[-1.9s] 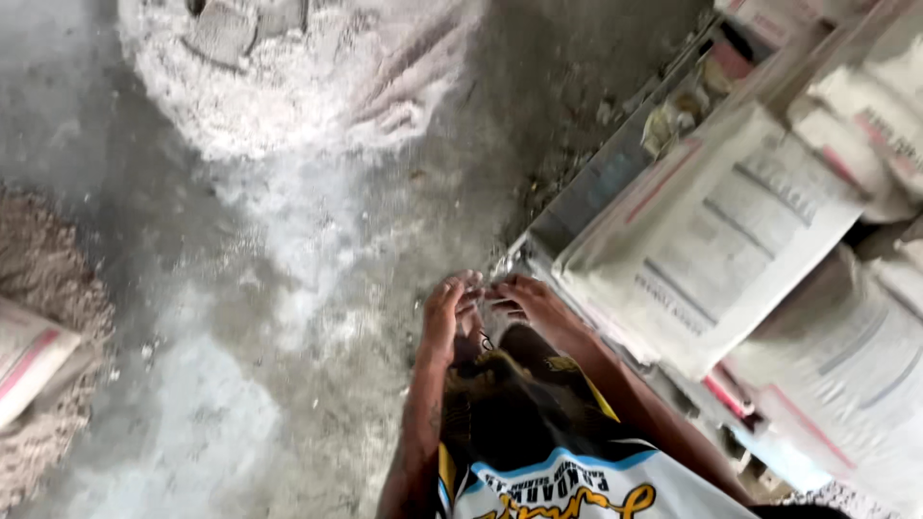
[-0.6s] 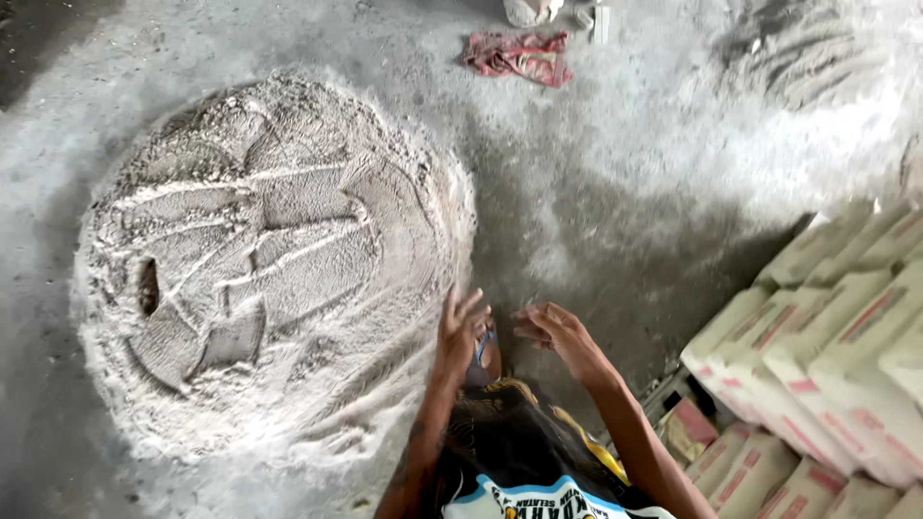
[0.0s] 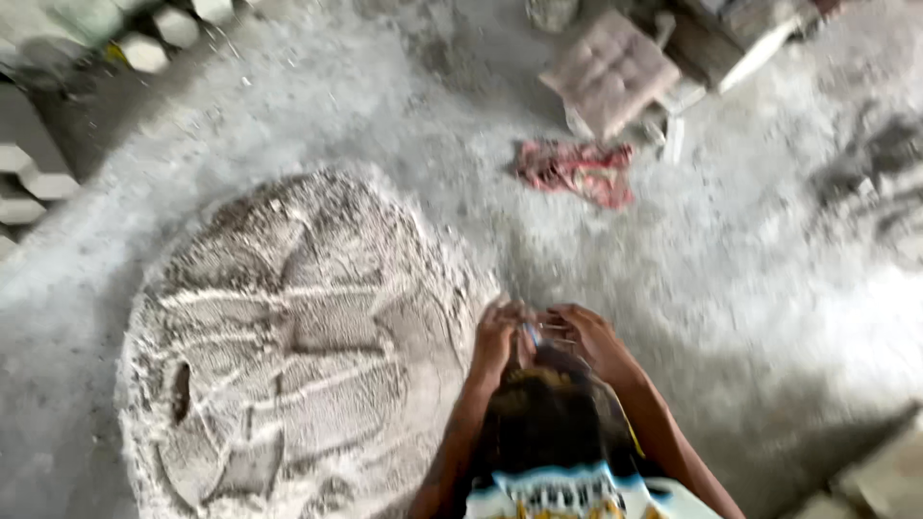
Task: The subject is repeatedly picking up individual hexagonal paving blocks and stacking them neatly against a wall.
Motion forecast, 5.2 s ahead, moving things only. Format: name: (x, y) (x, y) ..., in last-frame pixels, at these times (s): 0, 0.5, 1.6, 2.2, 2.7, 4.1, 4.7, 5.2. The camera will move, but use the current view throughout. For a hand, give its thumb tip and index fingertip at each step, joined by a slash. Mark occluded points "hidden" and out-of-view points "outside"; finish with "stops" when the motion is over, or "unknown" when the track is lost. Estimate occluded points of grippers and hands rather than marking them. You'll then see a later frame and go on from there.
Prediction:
left hand: (518, 315)/(505, 298) (468, 83)/(473, 85) outside outside outside outside outside outside
right hand: (565, 312)/(553, 314) (491, 56)/(488, 72) outside outside outside outside outside outside

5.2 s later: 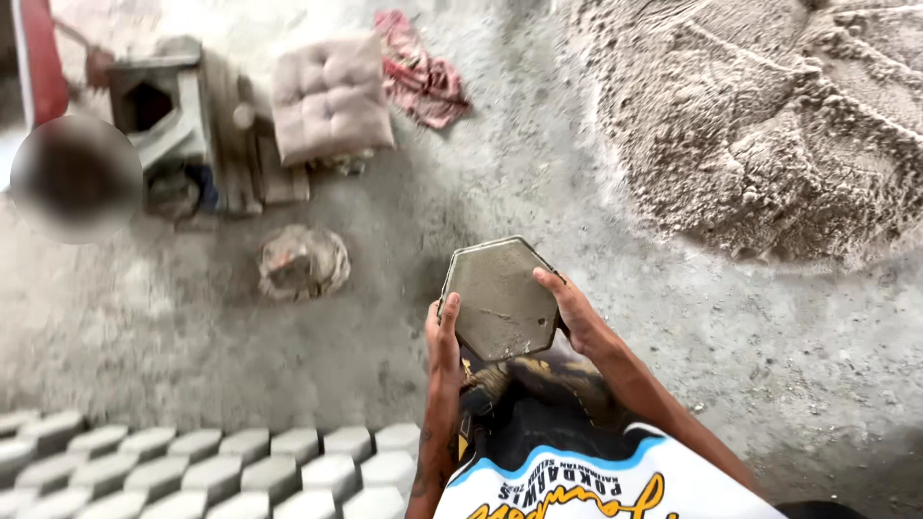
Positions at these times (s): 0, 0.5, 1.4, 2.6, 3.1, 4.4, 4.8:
grey hexagonal paving blocks (stacked pair): (500, 298) (510, 88) outside outside outside outside outside
left hand: (453, 298)/(457, 307) (449, 36)/(462, 63) outside outside outside outside outside
right hand: (537, 273)/(536, 278) (562, 52)/(555, 81) outside outside outside outside outside

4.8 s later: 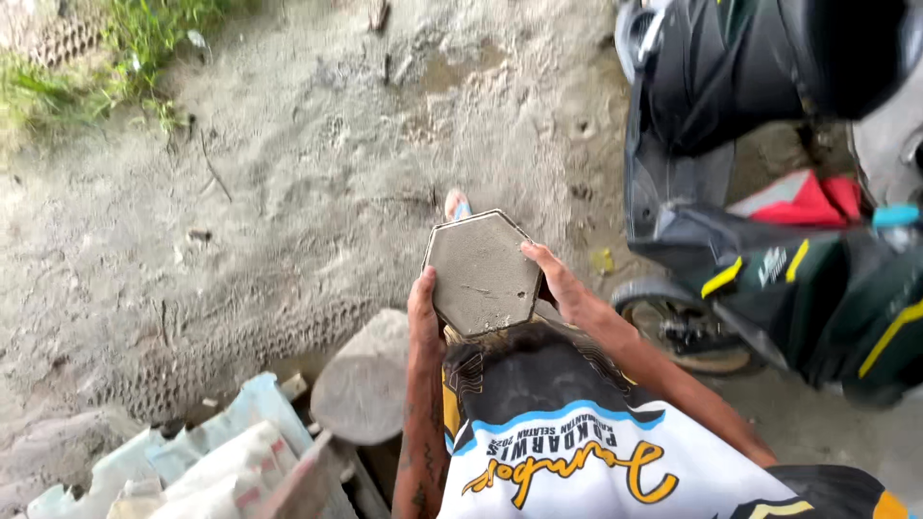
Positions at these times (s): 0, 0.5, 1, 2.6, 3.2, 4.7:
grey hexagonal paving blocks (stacked pair): (483, 274) outside outside outside outside outside
left hand: (434, 268)/(438, 279) outside outside outside outside outside
right hand: (530, 245)/(524, 247) outside outside outside outside outside

